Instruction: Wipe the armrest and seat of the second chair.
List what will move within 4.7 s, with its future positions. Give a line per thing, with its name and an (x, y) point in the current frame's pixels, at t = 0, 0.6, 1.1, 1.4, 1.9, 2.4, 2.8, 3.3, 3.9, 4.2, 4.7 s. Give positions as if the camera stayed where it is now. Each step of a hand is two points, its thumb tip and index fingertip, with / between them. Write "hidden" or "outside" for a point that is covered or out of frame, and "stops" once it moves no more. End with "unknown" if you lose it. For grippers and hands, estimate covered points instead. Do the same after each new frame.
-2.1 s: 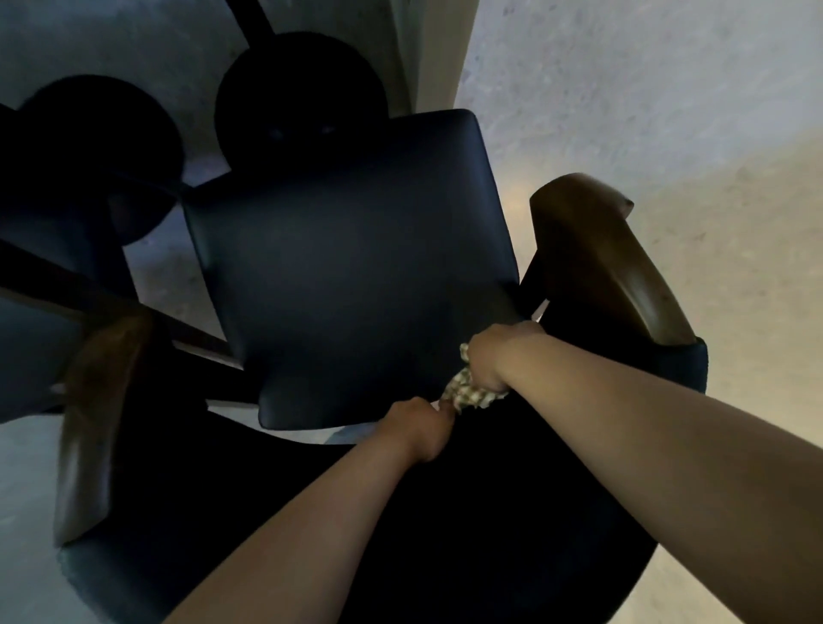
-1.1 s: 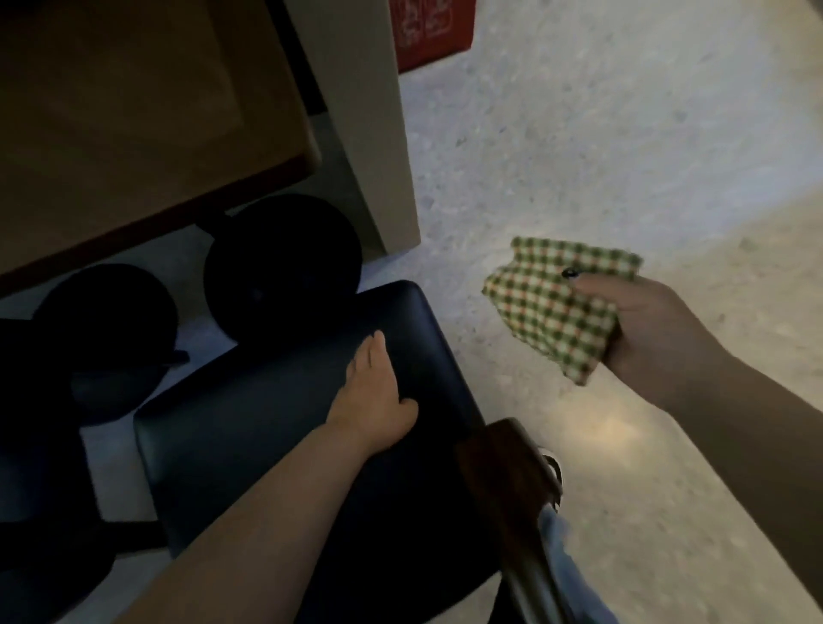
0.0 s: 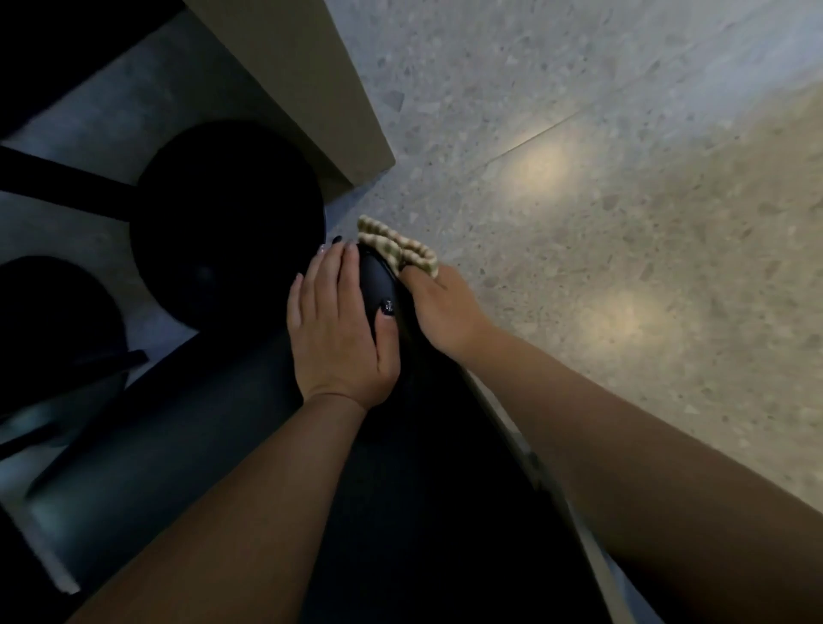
green checkered cloth: (396, 246) (373, 236) (511, 422) (465, 350) (385, 245) (289, 255) (241, 283) (110, 386) (44, 517) outside (64, 532)
left hand: (379, 305)/(343, 243) (379, 305)/(341, 244) (378, 303)/(341, 243) (379, 305)/(341, 244) (374, 309)/(334, 250) (235, 561)/(189, 470) (212, 571)/(193, 480) (116, 579)/(129, 521) outside outside outside/(76, 599)
right hand: (405, 274)/(370, 265) (385, 246)/(370, 245) (513, 436)/(523, 460) (467, 358)/(469, 386) (392, 259)/(379, 259) (275, 263)/(305, 247) (232, 292)/(262, 284) (99, 394)/(132, 375) (32, 523)/(53, 499) outside (54, 524)/(64, 520)

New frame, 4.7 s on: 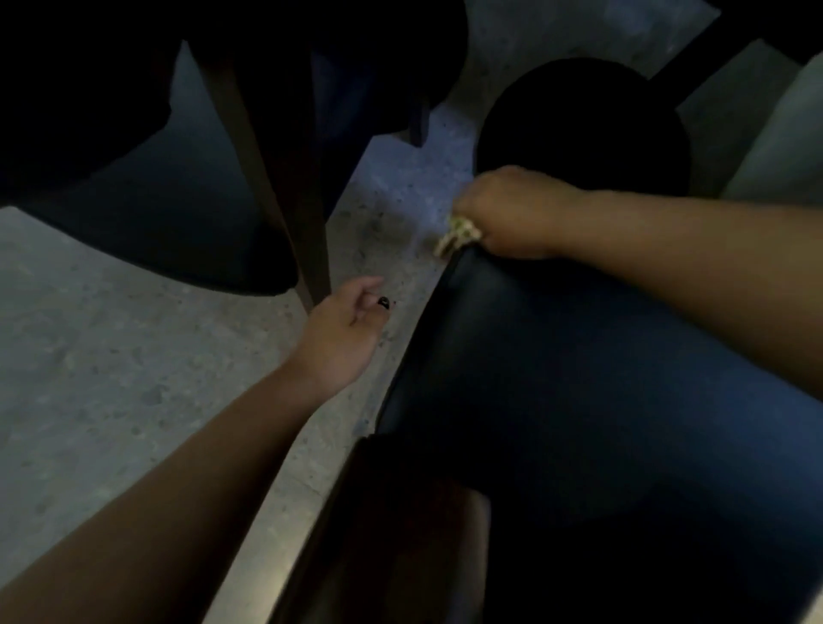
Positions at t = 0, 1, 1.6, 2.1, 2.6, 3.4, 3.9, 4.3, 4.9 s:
green checkered cloth: (458, 235) (772, 308) outside (572, 234) (452, 313) (577, 238) (456, 491) (646, 245) (481, 524)
left hand: (386, 303)/(383, 277) (552, 374)/(628, 283) (456, 307)/(512, 216) (452, 301)/(475, 206) (414, 340)/(447, 306) (429, 378)/(442, 293) (425, 371)/(435, 281) (439, 360)/(506, 235) (474, 359)/(536, 233)
right hand: (478, 227)/(467, 228) (768, 371)/(783, 312) outside (578, 285)/(577, 229) (459, 361)/(446, 314) (598, 292)/(591, 233) (487, 528)/(461, 493) (658, 305)/(657, 245) (511, 554)/(479, 519)

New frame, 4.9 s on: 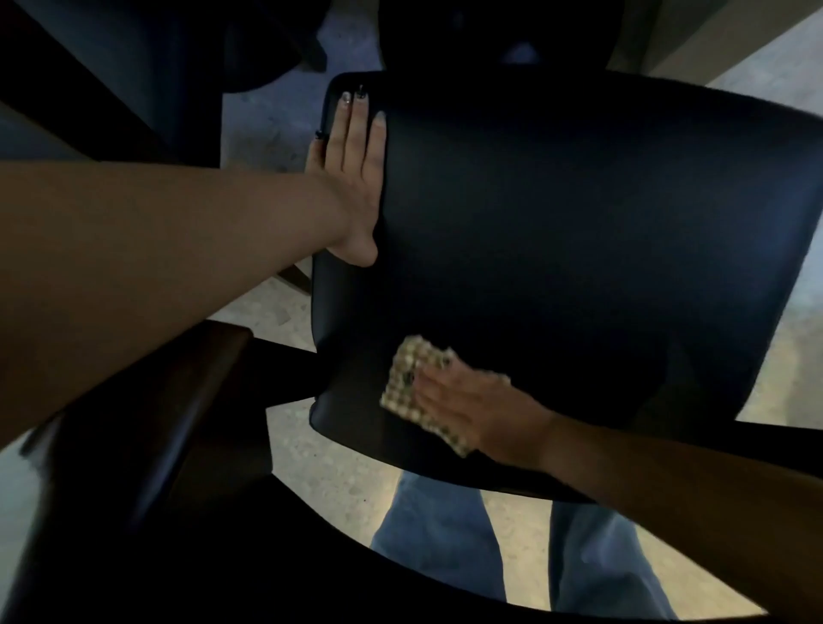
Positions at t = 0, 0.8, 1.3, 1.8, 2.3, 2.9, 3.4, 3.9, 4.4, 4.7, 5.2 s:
green checkered cloth: (422, 389) (493, 179) (456, 398) (536, 156) (518, 363) (672, 95) (568, 399) (653, 109) (618, 303) (731, 117) (746, 214)
left hand: (366, 252)/(369, 110) (371, 264)/(366, 115) (377, 264)/(369, 107) (424, 276)/(473, 138) (441, 271)/(468, 131) (459, 390)/(460, 287) (465, 371)/(442, 286) (460, 368)/(447, 289) (483, 383)/(450, 286) (552, 379)/(539, 255) (565, 377)/(545, 254)
right hand: (449, 404)/(423, 386) (528, 234)/(505, 188) (487, 405)/(450, 399) (571, 207)/(544, 158) (554, 369)/(515, 370) (700, 138)/(675, 74) (603, 397)/(570, 400) (690, 146)/(668, 85) (672, 306)/(627, 303) (772, 168)/(742, 106) (799, 254)/(749, 213)

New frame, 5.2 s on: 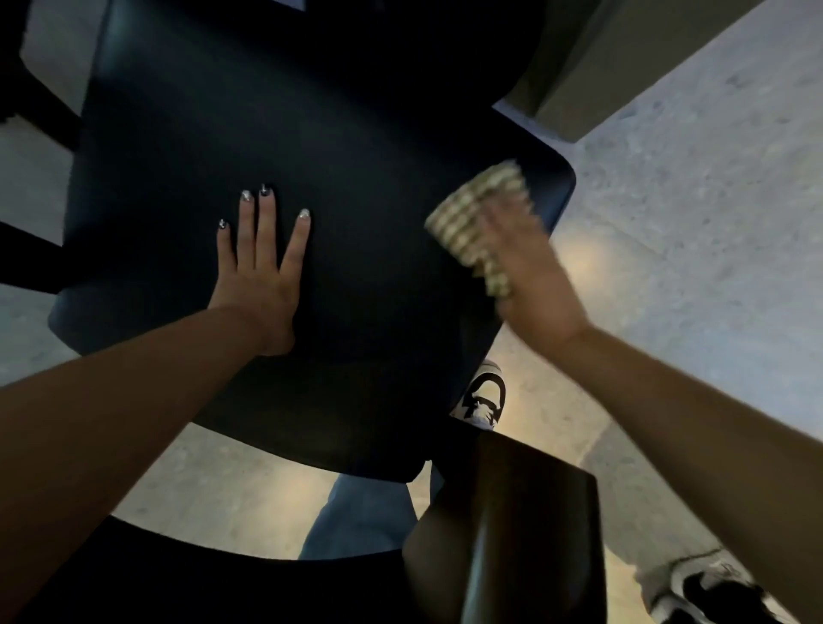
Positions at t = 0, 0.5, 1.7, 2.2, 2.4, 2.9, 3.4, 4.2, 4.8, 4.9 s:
green checkered cloth: (476, 221) (430, 347) (314, 254) (312, 21) (193, 101) (108, 56) (362, 91) (455, 319) (335, 297) (344, 242)
left hand: (309, 337)/(288, 203) (310, 336)/(286, 203) (273, 329)/(199, 216) (280, 331)/(196, 229) (281, 327)/(192, 233) (284, 320)/(183, 239) (270, 316)/(226, 226) (336, 299)/(325, 218) (314, 294)/(211, 250) (269, 302)/(153, 253)
right hand: (505, 269)/(483, 222) (470, 371)/(432, 354) (362, 282)/(324, 256) (357, 71)/outside (225, 142)/(193, 86) (121, 90)/(83, 47) (416, 148)/(371, 86) (483, 342)/(456, 320) (368, 317)/(349, 314) (394, 265)/(359, 245)

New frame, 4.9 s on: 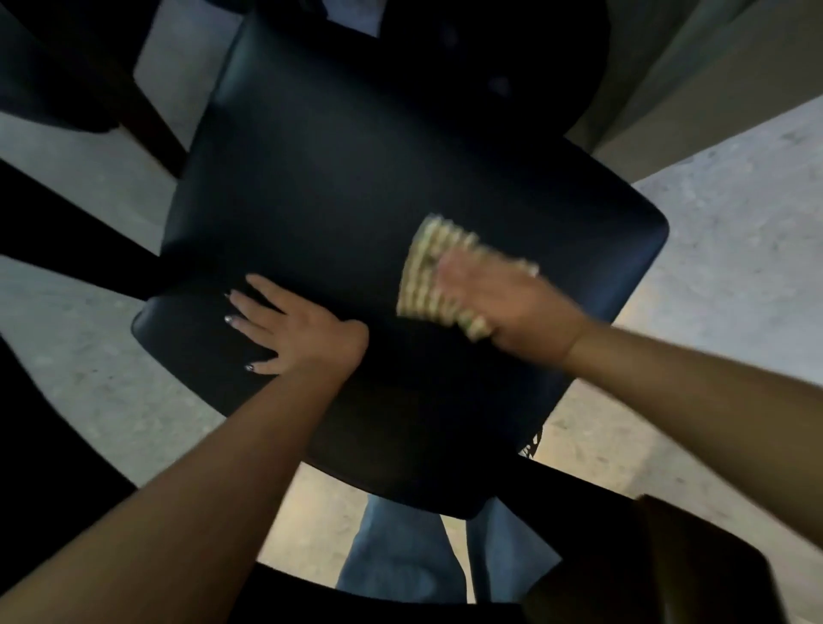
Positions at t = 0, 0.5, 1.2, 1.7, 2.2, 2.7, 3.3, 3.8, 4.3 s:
green checkered cloth: (437, 275) (341, 262) (294, 168) (326, 269) outside outside (304, 536) (315, 524) (351, 500)
black chair with wooden armrests: (379, 283) (379, 283) (379, 283) (379, 283) (379, 283) (310, 382) (332, 379) (326, 379) (346, 346)
left hand: (350, 326)/(250, 271) (310, 312)/(207, 232) (319, 311)/(192, 232) (244, 353)/(181, 244) (242, 501)/(248, 420) (252, 564)/(255, 522) (201, 496)/(206, 446) (184, 512)/(184, 442) (187, 490)/(187, 421)
right hand: (485, 302)/(452, 280) (380, 306)/(349, 276) (326, 210)/(286, 158) (329, 305)/(318, 256) outside/(310, 611) outside (274, 548)/(348, 533) (286, 545)/(342, 531) (331, 523)/(364, 549)

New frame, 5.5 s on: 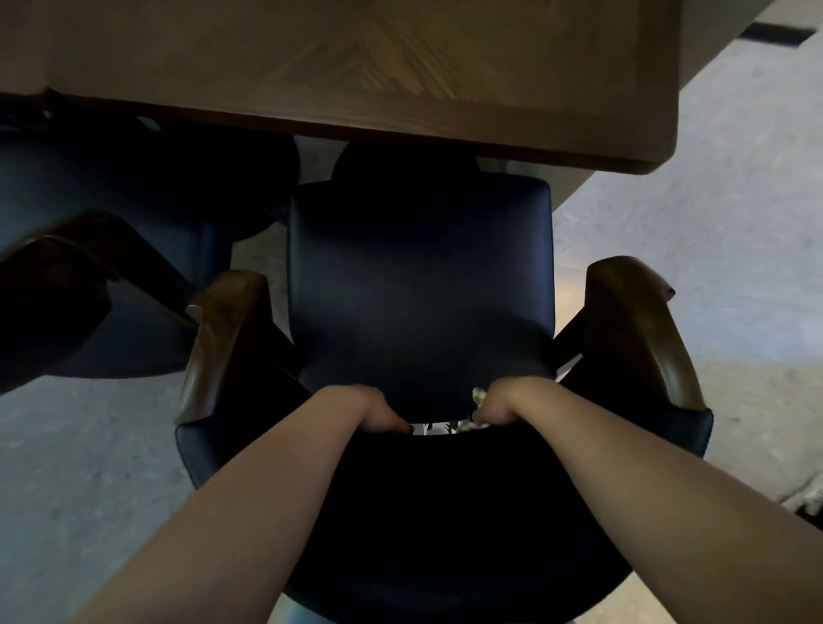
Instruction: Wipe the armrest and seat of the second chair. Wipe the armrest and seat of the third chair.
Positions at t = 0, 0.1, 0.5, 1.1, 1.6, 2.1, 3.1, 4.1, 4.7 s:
green checkered cloth: (475, 410) (475, 411) (445, 360) outside hidden hidden hidden hidden outside
left hand: (412, 429)/(380, 416) (411, 428)/(380, 415) (378, 372)/(363, 376) outside unknown
right hand: (474, 414)/(492, 402) (473, 414)/(492, 403) (447, 349)/(460, 380) unknown

